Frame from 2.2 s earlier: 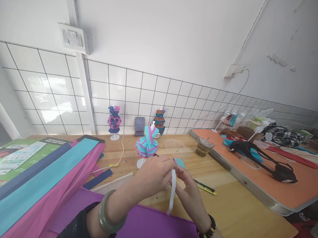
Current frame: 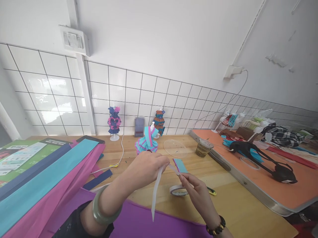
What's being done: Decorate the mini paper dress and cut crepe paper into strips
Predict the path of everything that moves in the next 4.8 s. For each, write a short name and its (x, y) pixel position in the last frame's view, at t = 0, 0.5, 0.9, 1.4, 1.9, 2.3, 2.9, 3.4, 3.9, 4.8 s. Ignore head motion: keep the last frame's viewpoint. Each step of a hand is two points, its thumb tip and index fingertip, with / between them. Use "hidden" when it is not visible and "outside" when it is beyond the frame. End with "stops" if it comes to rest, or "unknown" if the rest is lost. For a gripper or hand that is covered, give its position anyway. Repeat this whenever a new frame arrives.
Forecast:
roll of white double-sided tape: (179, 190) (179, 190) (178, 189) (179, 189) (181, 189) (182, 189) (176, 193) (162, 173) (160, 178) (160, 185)
black and yellow thread snips: (211, 190) (211, 190) (211, 190) (211, 190) (211, 190) (211, 190) (211, 190) (211, 190) (198, 184) (182, 188)
right hand: (181, 177)/(177, 180) (180, 177)/(176, 179) (180, 178)/(176, 178) (182, 178)/(177, 172) (182, 175)/(176, 167) (181, 172)/(181, 161) (175, 173)/(182, 156) (183, 174)/(182, 168) (208, 195)/(199, 190) (182, 185)/(176, 182)

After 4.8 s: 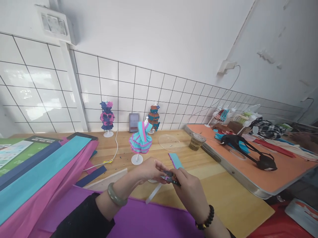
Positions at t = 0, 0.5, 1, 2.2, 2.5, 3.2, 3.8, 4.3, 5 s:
roll of white double-sided tape: (154, 178) (156, 180) (156, 181) (156, 181) (157, 180) (154, 171) (155, 174) stops
black and yellow thread snips: (174, 180) (182, 173) (183, 169) (175, 177) (174, 177) (193, 184) (197, 180) (195, 178) (192, 173)
left hand: (172, 179)/(171, 175) (169, 181)/(173, 171) (172, 181)/(174, 177) (171, 183)/(177, 175) (170, 183)/(175, 167) (161, 180)/(164, 161) (168, 172)/(174, 161) (167, 171)/(173, 165) (161, 173)/(164, 172)
right hand: (175, 177)/(170, 175) (175, 169)/(176, 178) (175, 168)/(172, 172) (177, 176)/(177, 185) (177, 178)/(176, 184) (191, 187)/(191, 187) (197, 183)/(196, 180) (175, 159)/(171, 162) (181, 160)/(179, 164)

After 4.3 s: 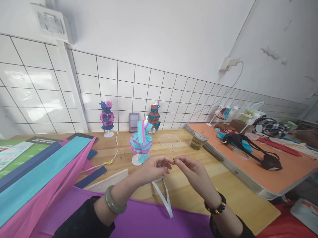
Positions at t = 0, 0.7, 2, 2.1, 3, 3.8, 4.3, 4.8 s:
left hand: (167, 172)/(174, 165) (161, 174)/(165, 172) (139, 134)/(140, 134) (140, 135)/(140, 133) (141, 138)/(135, 121) (143, 136)/(137, 120) stops
right hand: (176, 160)/(172, 163) (182, 161)/(180, 165) (148, 136)/(145, 137) (147, 136)/(144, 137) (146, 135)/(144, 136) (148, 133)/(146, 137) (150, 132)/(148, 132) (147, 133)/(150, 145)

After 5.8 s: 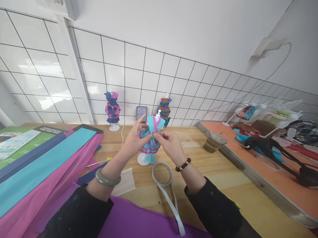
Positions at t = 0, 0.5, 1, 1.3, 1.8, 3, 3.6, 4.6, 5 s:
left hand: (153, 135)/(144, 115) (151, 135)/(146, 115) (151, 135)/(139, 113) (151, 136)/(141, 112) (151, 136)/(140, 112) (143, 135)/(139, 109) (141, 128)/(139, 108) (148, 134)/(149, 114) (153, 136)/(146, 111)
right hand: (154, 133)/(157, 142) (154, 132)/(159, 141) (154, 134)/(162, 132) (154, 132)/(160, 134) (154, 133)/(159, 135) (159, 110)/(153, 113) (158, 111)/(158, 116) (162, 113)/(161, 118) (160, 113)/(160, 118)

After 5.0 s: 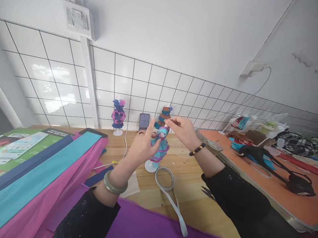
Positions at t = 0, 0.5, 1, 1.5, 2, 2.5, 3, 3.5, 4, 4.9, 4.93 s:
turquoise and pink paper dress on mini mannequin: (160, 146) (158, 147) (158, 146) (158, 147) (158, 147) (158, 147) (156, 146) (153, 142) (154, 141) (157, 142) (157, 143)
left hand: (159, 141)/(155, 118) (160, 139)/(148, 116) (159, 140)/(149, 117) (162, 138)/(146, 117) (160, 137)/(147, 116) (161, 141)/(148, 117) (157, 136)/(145, 116) (153, 138)/(146, 117) (155, 138)/(146, 119) (159, 141)/(150, 119) (159, 140)/(149, 118)
right hand: (167, 121)/(166, 125) (160, 120)/(161, 125) (159, 121)/(161, 126) (158, 122)/(160, 127) (157, 123)/(159, 127) (159, 122)/(161, 127) (163, 118)/(162, 121) (162, 117)/(159, 118) (161, 118)/(157, 116) (174, 124)/(172, 119) (176, 127)/(175, 122)

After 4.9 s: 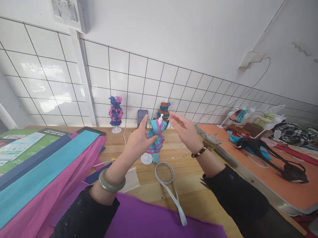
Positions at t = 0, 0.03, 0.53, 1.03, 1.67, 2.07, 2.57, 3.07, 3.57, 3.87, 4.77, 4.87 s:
roll of white double-sided tape: (164, 173) (164, 173) (164, 173) (166, 173) (164, 169) (163, 170) (162, 175) (159, 179) (157, 182) (157, 181) (162, 183) (164, 184)
left hand: (156, 136)/(147, 115) (156, 136)/(146, 114) (173, 143)/(169, 145) (176, 171)/(179, 173) (167, 178)/(174, 181) (168, 176)/(179, 174) (166, 185)/(178, 172) (172, 186)/(177, 180) (175, 181)/(172, 183) (175, 182)/(172, 182) (173, 171)/(181, 161) (181, 174)/(188, 161)
right hand: (172, 119)/(170, 114) (174, 122)/(172, 117) (180, 201)/(183, 214) (187, 218)/(186, 230) (216, 185)/(213, 185) (217, 173)/(217, 173) (211, 158)/(212, 159) (212, 153)/(212, 153) (213, 156)/(211, 156) (210, 156)/(211, 159) (206, 163)/(203, 165) (204, 162)/(201, 165)

